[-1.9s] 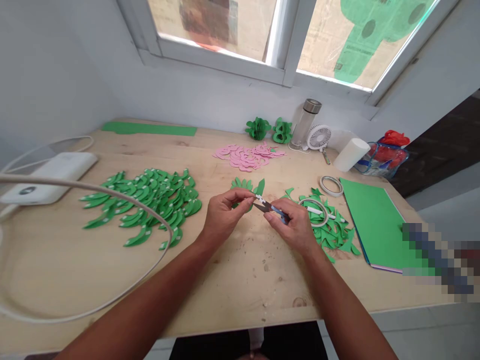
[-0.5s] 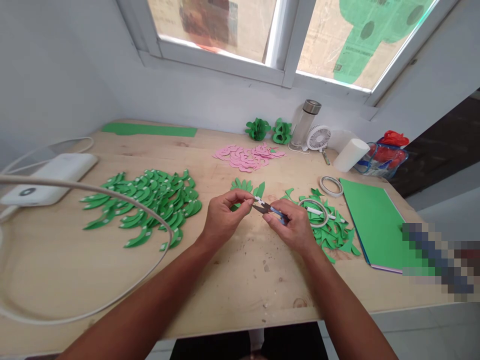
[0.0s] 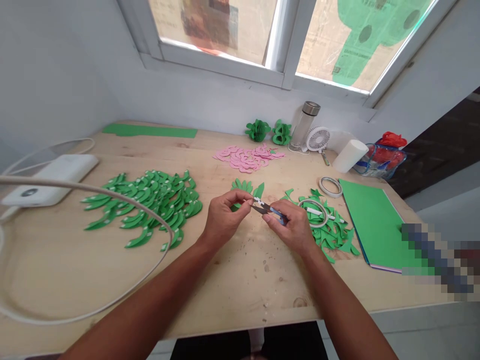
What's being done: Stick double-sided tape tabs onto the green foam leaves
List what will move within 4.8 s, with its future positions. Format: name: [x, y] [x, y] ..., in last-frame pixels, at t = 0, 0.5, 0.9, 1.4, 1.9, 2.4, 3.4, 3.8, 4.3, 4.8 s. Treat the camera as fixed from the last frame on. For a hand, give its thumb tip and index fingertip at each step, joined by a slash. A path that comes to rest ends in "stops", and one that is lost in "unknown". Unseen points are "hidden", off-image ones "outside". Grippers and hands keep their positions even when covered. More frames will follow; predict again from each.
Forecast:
blue-handled thread snips: [271, 209] [276, 207] [283, 203] [306, 214] [310, 222] [307, 225] [319, 235] stops
curved green foam leaf: [255, 195] [251, 197] [254, 196] [261, 202] [265, 206] [267, 209] [269, 209] [269, 209] [268, 209] [265, 208]
small white tape tab: [253, 201] [249, 196] [252, 195] [260, 202] [263, 207] [266, 210] [267, 212] [268, 212] [267, 212] [268, 216]
left hand: [252, 203]/[253, 205] [250, 198]/[249, 200] [254, 199]/[251, 201] [260, 207]/[259, 208] [263, 210]/[262, 212] [266, 212]/[264, 213] [265, 215]/[266, 217] [267, 216]/[266, 218] [265, 214]/[265, 216] [265, 216]/[266, 214]
right hand: [264, 217]/[266, 217] [271, 212]/[271, 213] [277, 206]/[278, 208] [304, 217]/[309, 217] [305, 225]/[311, 223] [308, 221]/[309, 218] [271, 215]/[270, 218] [271, 216]/[271, 219] [272, 213]/[269, 219] [275, 209]/[269, 221]

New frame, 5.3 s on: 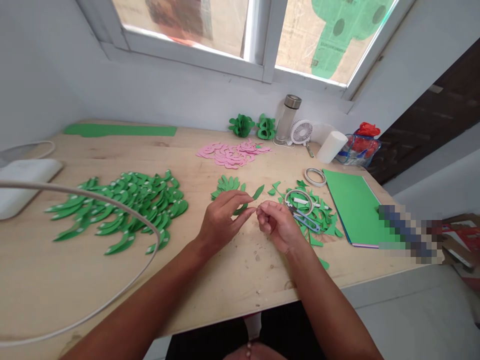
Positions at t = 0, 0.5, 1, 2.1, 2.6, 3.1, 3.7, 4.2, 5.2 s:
curved green foam leaf: [252, 199] [253, 200] [255, 202] [250, 221] [250, 223] stops
small white tape tab: [257, 208] [257, 209] [267, 199] [256, 202] stops
left hand: [253, 208]/[253, 205] [253, 209]/[253, 203] [251, 206]/[256, 204] [258, 208]/[254, 207] [257, 207]/[253, 210] [256, 208]/[253, 211] [257, 209]/[255, 211] [257, 209]/[255, 211] [253, 209]/[251, 214]
right hand: [261, 204]/[260, 215] [259, 208]/[262, 215] [269, 197]/[266, 201] [260, 206]/[257, 212] stops

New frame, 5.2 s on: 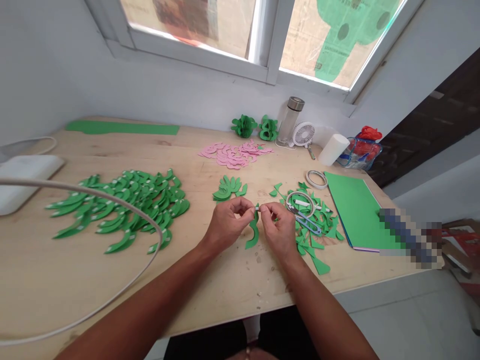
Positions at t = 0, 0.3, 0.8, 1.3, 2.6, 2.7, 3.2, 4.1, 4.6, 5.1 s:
curved green foam leaf: [254, 226] [253, 226] [253, 225] [260, 218] stops
right hand: [264, 208]/[257, 215] [267, 207]/[260, 212] [260, 208]/[261, 214] [267, 202]/[267, 210] [297, 203]/[292, 204] stops

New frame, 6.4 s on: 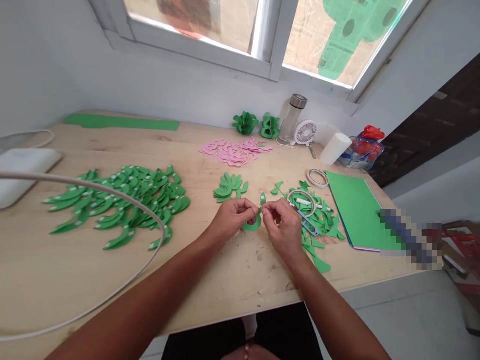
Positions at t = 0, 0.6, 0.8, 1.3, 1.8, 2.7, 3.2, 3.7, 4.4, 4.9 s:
curved green foam leaf: [259, 215] [263, 215] [261, 215] [257, 211] [256, 211] [253, 209] stops
left hand: [262, 211]/[257, 217] [263, 212]/[260, 220] [261, 212]/[258, 220] [256, 209]/[253, 214] [256, 211]/[251, 215] [255, 205]/[250, 212] stops
right hand: [267, 210]/[263, 215] [269, 209]/[267, 212] [268, 210]/[266, 213] [265, 212]/[260, 214] [264, 213]/[259, 214] [262, 215]/[254, 212] stops

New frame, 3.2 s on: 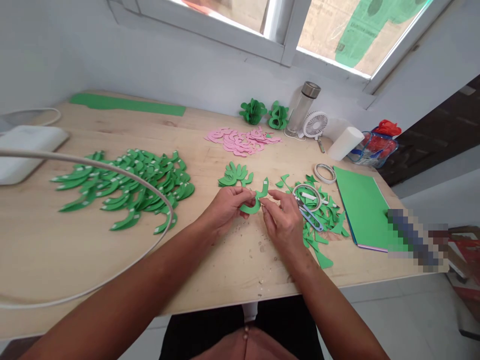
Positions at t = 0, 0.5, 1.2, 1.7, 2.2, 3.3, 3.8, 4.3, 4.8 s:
left hand: [260, 193]/[255, 201] [261, 194]/[255, 201] [260, 193]/[254, 199] [261, 195]/[253, 200] [261, 195]/[254, 200] [262, 197]/[254, 202] [262, 196]/[253, 202] [264, 199]/[256, 204] [266, 202]/[259, 205]

